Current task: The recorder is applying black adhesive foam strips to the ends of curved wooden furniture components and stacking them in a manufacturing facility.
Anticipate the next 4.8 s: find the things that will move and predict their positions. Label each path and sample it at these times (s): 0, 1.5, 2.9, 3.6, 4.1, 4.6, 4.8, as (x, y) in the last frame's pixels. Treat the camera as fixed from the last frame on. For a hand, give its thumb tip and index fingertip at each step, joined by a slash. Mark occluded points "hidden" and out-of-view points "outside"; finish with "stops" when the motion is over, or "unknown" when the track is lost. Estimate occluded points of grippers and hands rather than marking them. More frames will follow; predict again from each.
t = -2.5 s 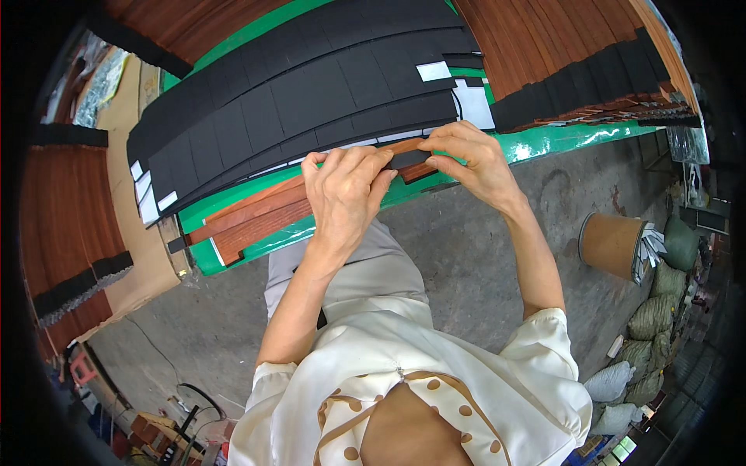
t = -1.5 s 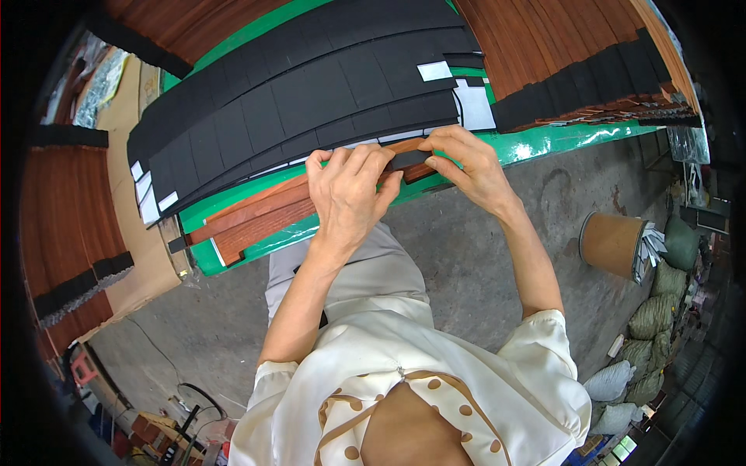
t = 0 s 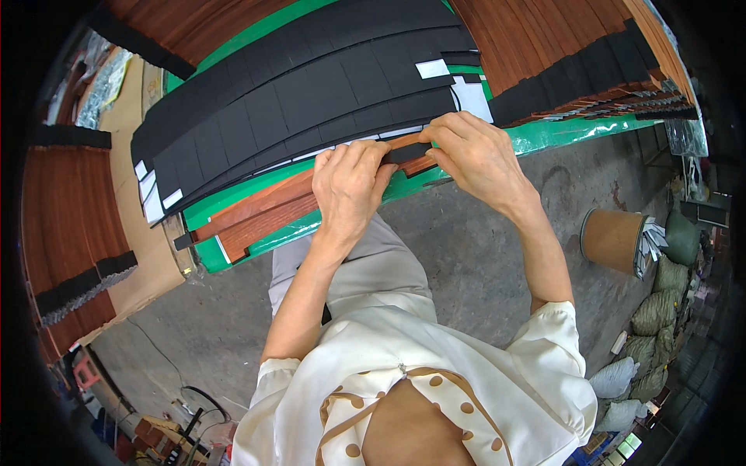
curved wooden board: (300, 191) (303, 189) (300, 188) (291, 191) (305, 192) (278, 203) (278, 203)
left hand: (390, 167)/(385, 151) (391, 163)/(387, 150) (169, 256)/(174, 242) (230, 252)/(218, 244) (233, 258)/(215, 244) (61, 344)/(55, 354) unknown
right hand: (434, 154)/(433, 138) (433, 153)/(428, 139) (426, 139)/(428, 136) (435, 158)/(436, 136) (444, 150)/(441, 134) (423, 138)/(412, 132) (402, 142)/(392, 139)

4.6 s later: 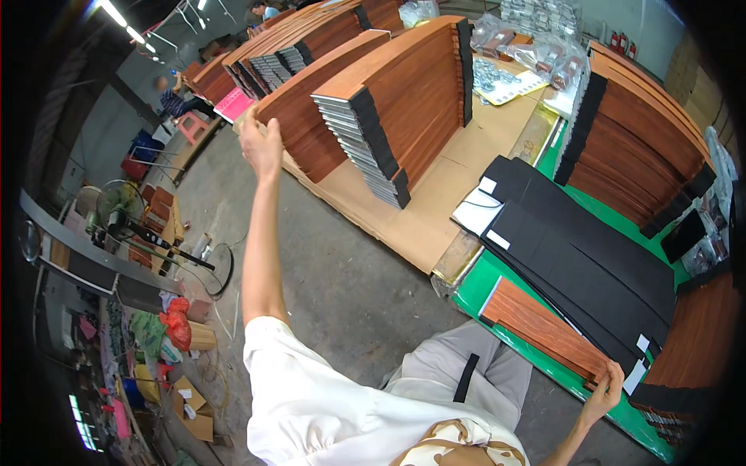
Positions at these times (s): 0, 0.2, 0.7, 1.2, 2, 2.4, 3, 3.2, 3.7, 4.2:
curved wooden board: (317, 69) (317, 65) (323, 45) (464, 194) (561, 330) (555, 333) stops
small black foam strip: hidden hidden hidden hidden hidden hidden (504, 239) (504, 239) (511, 237) (522, 232)
left hand: (276, 119)/(258, 107) (269, 108)/(251, 95) (286, 95)/(276, 87) (424, 299)/(440, 280) (501, 299)/(505, 269) (483, 261)/(482, 239) (491, 240)/(482, 238) (493, 236)/(487, 235) (507, 239)/(500, 213) (487, 229)/(486, 209)
right hand: (609, 373)/(610, 366) (604, 367)/(603, 361) (572, 359)/(571, 353) (526, 325)/(544, 288) (581, 359)/(586, 344) (577, 311)/(580, 292) (522, 252)/(521, 244) (524, 248)/(521, 241) (513, 234)/(519, 247) (531, 237)/(525, 241)

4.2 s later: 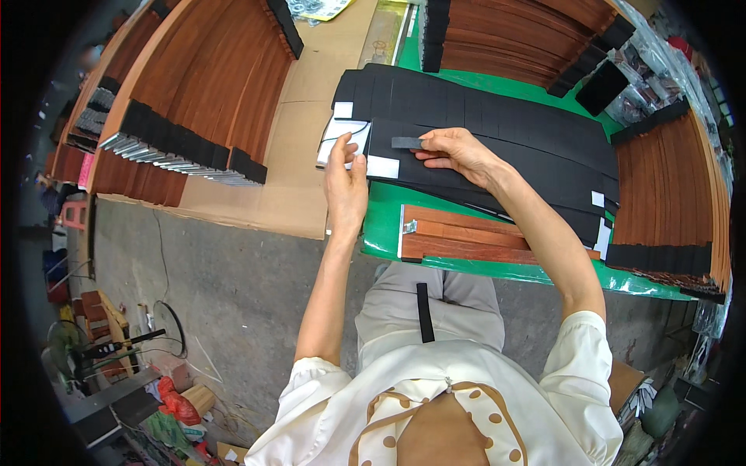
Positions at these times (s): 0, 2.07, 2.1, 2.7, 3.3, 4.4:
small black foam strip: (407, 143) (579, 252) (579, 252) (579, 253) (582, 252) hidden
left hand: (363, 158)/(352, 137) (570, 257)/(573, 246) (570, 257)/(573, 246) (572, 258)/(575, 246) (575, 256)/(577, 246) (478, 219)/(495, 203)
right hand: (420, 144)/(415, 151) (586, 261)/(589, 249) (586, 261)/(589, 249) (585, 260)/(587, 248) (590, 259)/(592, 248) (589, 193)/(585, 178)

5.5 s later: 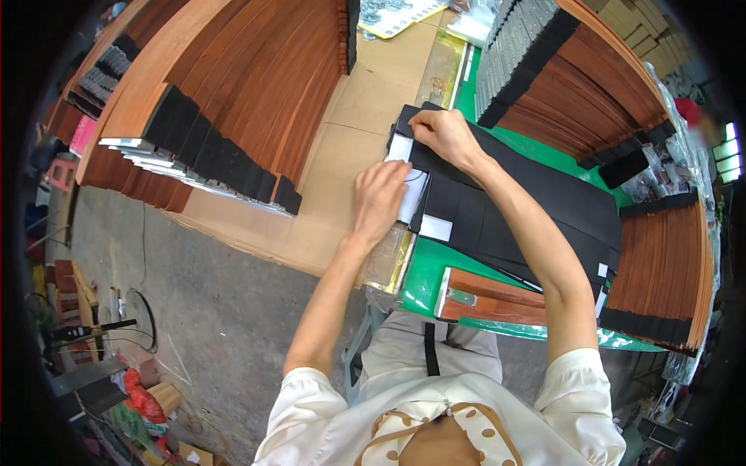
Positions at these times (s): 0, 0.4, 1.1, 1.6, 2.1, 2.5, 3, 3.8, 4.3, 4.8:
curved wooden board: (519, 303) (519, 303) (519, 303) (542, 306) (541, 305) (540, 305) (539, 305) (489, 288) (502, 288) (497, 282)
small black foam strip: (406, 129) (445, 258) (487, 340) (477, 291) (473, 291) (472, 289) (471, 291) (471, 291) hidden hidden
left hand: (405, 189)/(405, 168) (438, 270)/(433, 256) (465, 354)/(465, 322) (465, 299)/(464, 279) (465, 298)/(463, 280) (465, 298)/(463, 280) (466, 298)/(463, 280) (455, 297)/(464, 284) (435, 291)/(430, 277) (433, 305)/(432, 285)
right hand: (417, 134)/(414, 131) (473, 268)/(472, 261) (490, 347)/(497, 335) (483, 302)/(489, 288) (482, 302)/(488, 289) unknown

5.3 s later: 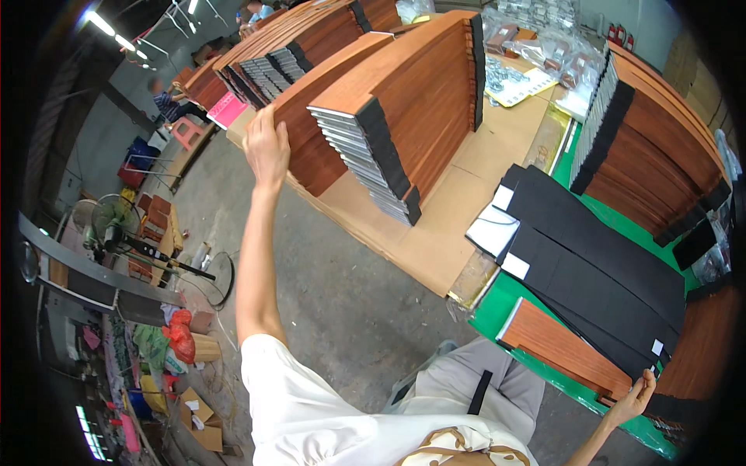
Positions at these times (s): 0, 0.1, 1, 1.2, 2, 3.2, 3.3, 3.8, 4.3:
curved wooden board: (326, 69) (324, 64) (461, 230) (594, 305) (576, 351) (574, 352) (574, 352) (574, 352) (579, 356)
small black foam strip: hidden hidden hidden hidden hidden (542, 235) (538, 266) (534, 369) (628, 399)
left hand: (281, 123)/(272, 107) (285, 107)/(273, 91) (397, 317)/(437, 310) (527, 385)/(538, 364) (508, 325)/(511, 307) (502, 278)/(507, 265) (507, 280)/(507, 263) (520, 372)/(526, 362) (583, 379)/(610, 363)
right hand: (642, 381)/(645, 373) (637, 376)/(638, 369) (557, 358)/(569, 327) (574, 371)/(591, 333) (592, 372)/(601, 353) (551, 262)/(548, 253) (554, 282)/(553, 270) (541, 383)/(549, 369) (623, 406)/(633, 395)

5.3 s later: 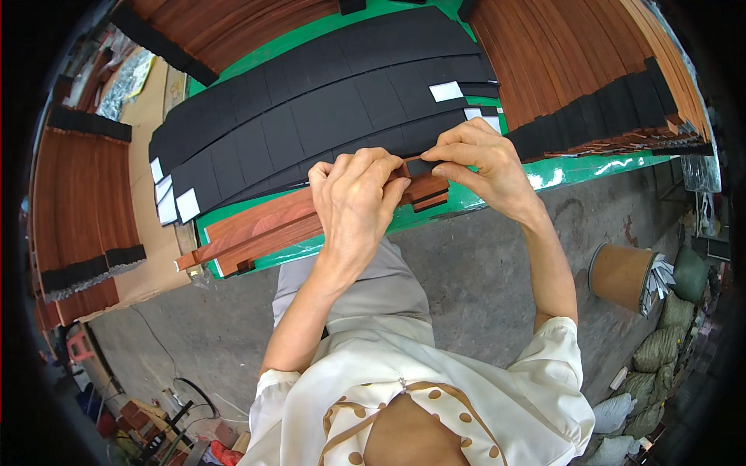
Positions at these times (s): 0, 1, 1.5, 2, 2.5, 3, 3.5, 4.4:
curved wooden board: (305, 214) (304, 220) (305, 216) (311, 214) (317, 205) (306, 216) stops
small black foam strip: (421, 168) (418, 167) (426, 164) (440, 160) (439, 159) hidden hidden hidden
small black foam strip: hidden hidden hidden hidden hidden hidden (164, 152) (146, 240)
left hand: (403, 181)/(395, 167) (407, 179)/(397, 163) (405, 178)/(397, 164) (402, 179)/(417, 163) (413, 184)/(422, 162) (162, 227)/(149, 214) (192, 179)/(182, 161) (151, 249)/(144, 237)
right hand: (438, 173)/(429, 155) (436, 174)/(427, 154) (449, 165)/(445, 149) (451, 158)/(446, 139) (460, 148)/(455, 121) (357, 88)/(352, 78) (175, 151)/(170, 147) (156, 233)/(141, 231)

